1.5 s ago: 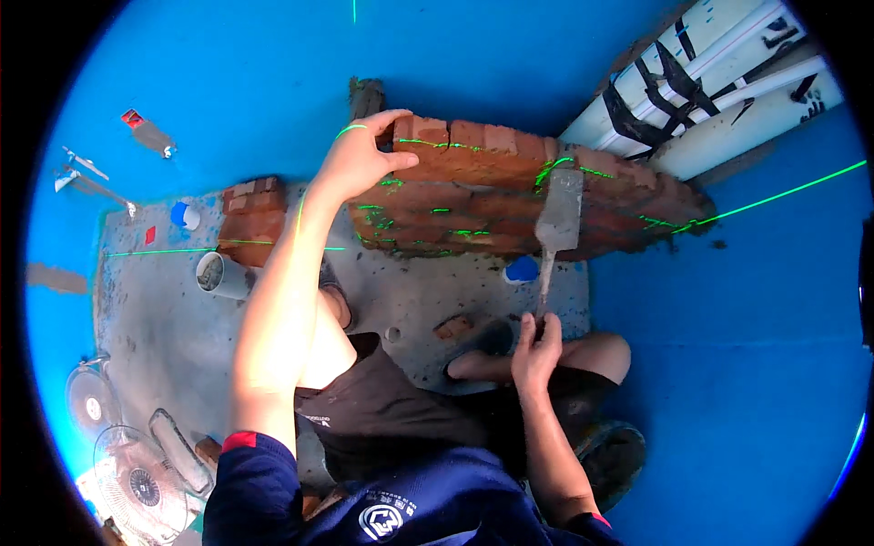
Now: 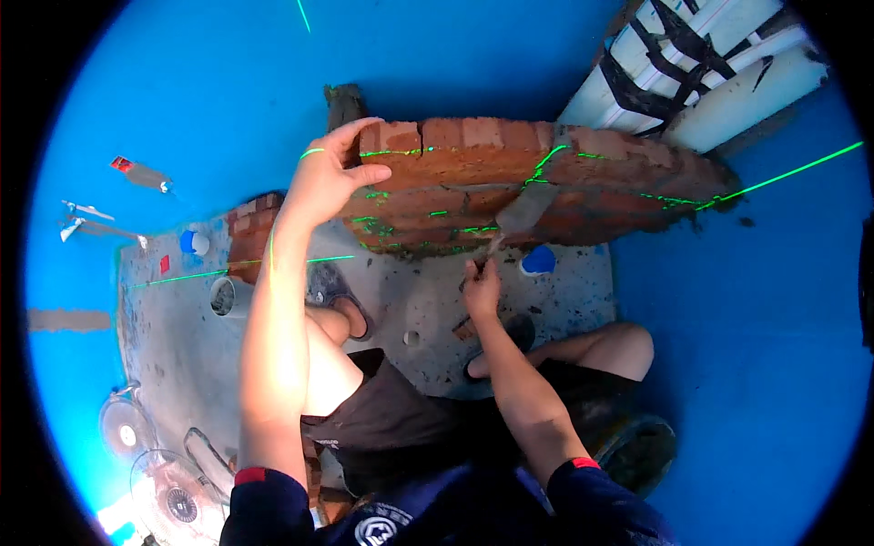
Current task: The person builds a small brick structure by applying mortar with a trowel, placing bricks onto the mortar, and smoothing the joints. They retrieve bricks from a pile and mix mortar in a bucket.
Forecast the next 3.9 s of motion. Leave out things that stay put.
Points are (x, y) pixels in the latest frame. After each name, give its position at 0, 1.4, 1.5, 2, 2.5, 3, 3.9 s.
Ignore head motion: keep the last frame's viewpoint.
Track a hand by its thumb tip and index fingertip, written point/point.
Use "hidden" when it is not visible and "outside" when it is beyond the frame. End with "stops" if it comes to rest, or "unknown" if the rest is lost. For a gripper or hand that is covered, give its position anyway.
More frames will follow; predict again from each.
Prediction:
metal bricklaying trowel: (508, 229) (469, 257) (492, 259) (462, 239) (486, 307) (706, 448) (607, 516)
left hand: (387, 171)/(383, 123) (303, 185)/(283, 149) (297, 185)/(279, 154) (282, 192)/(272, 170) (248, 173)/(250, 171) (243, 170)/(253, 159) (429, 314)/(437, 311)
right hand: (469, 261)/(476, 263) (432, 297)/(435, 295) (445, 291)/(447, 289) (420, 274)/(423, 271) (426, 344)/(429, 344) (668, 484)/(652, 491) (571, 538)/(566, 544)

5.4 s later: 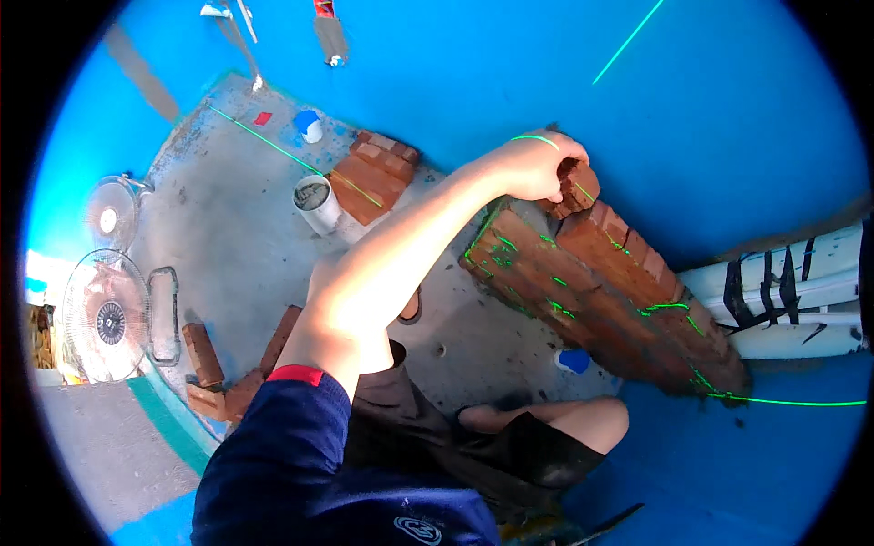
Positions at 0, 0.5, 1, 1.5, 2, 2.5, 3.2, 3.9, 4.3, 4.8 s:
metal bricklaying trowel: (601, 528) (596, 531) (595, 527) (586, 527) (616, 519) (598, 520) outside outside outside outside
small broken brick piece: (576, 188) (581, 199) (589, 196) (581, 188) (573, 202) (508, 341) (481, 348) (501, 360) stops
left hand: (556, 198)/(583, 163) (568, 216)/(588, 182) (576, 206)/(601, 184) (563, 207)/(585, 181) (555, 209)/(580, 177) (515, 339)/(506, 323) (482, 344)/(479, 333) (485, 354)/(487, 332) (457, 347)/(458, 331) (470, 356)/(471, 343)
right hand: (542, 540)/(544, 536) (546, 531)/(543, 531) (555, 528)/(547, 532) (559, 537)/(544, 544) (567, 532)/(558, 537) (548, 532)/(538, 538) outside outside outside outside

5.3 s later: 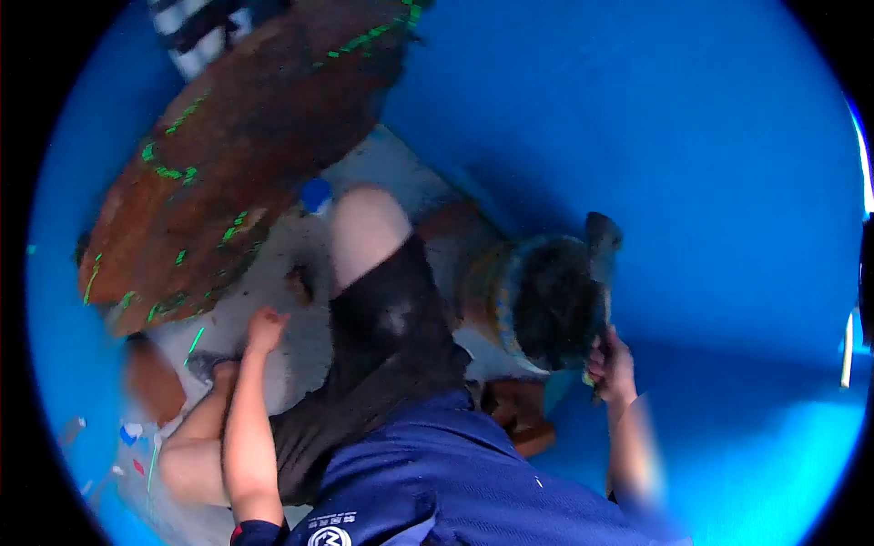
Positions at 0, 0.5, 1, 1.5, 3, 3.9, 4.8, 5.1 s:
metal bricklaying trowel: (602, 280) (246, 325) (155, 305) (162, 306) (150, 267) hidden (66, 198) hidden
left hand: (286, 318)/(277, 316) (79, 330)/(77, 320) (100, 243)/(103, 222) (102, 247)/(103, 224) (75, 340)/(75, 336) (63, 360)/(64, 353) (65, 359)/(66, 352) (67, 369)/(71, 366)
right hand: (614, 326)/(600, 345) (315, 350)/(355, 373) (190, 294)/(211, 321) (201, 303)/(218, 332) (196, 257)/(218, 284) unknown

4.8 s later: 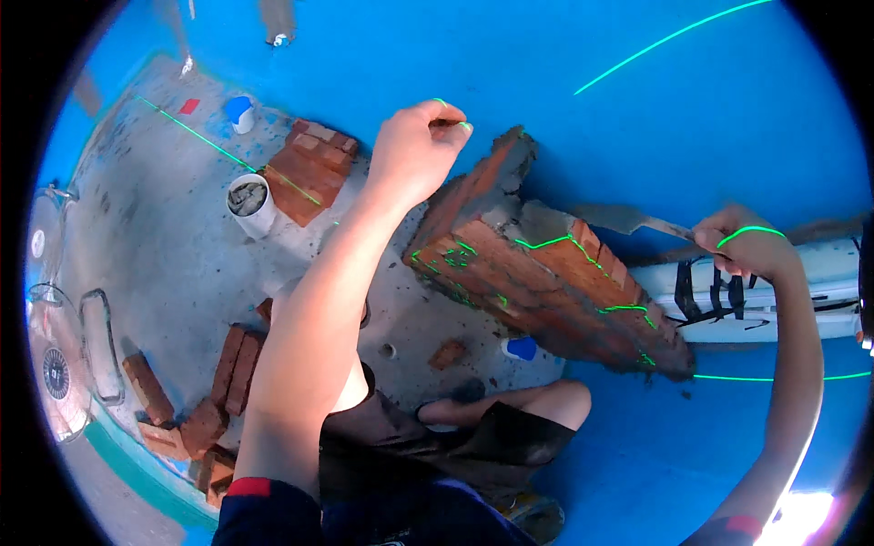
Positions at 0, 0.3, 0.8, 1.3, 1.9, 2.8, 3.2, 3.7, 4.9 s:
metal bricklaying trowel: (639, 222) (726, 258) hidden hidden hidden hidden hidden hidden (494, 531)
whole red brick: hidden hidden (222, 515) (222, 515) (222, 515) (234, 520) hidden hidden (559, 462)
left hand: (467, 129)/(459, 120) (456, 127)/(444, 127) (173, 301)/(173, 294) (256, 377)/(251, 372) (258, 412)/(259, 401) (243, 480)/(259, 487) (197, 506)/(196, 459) (152, 418)/(168, 324) (492, 408)/(522, 389)
right hand: (701, 239)/(719, 259) (769, 320)/(764, 336) unknown

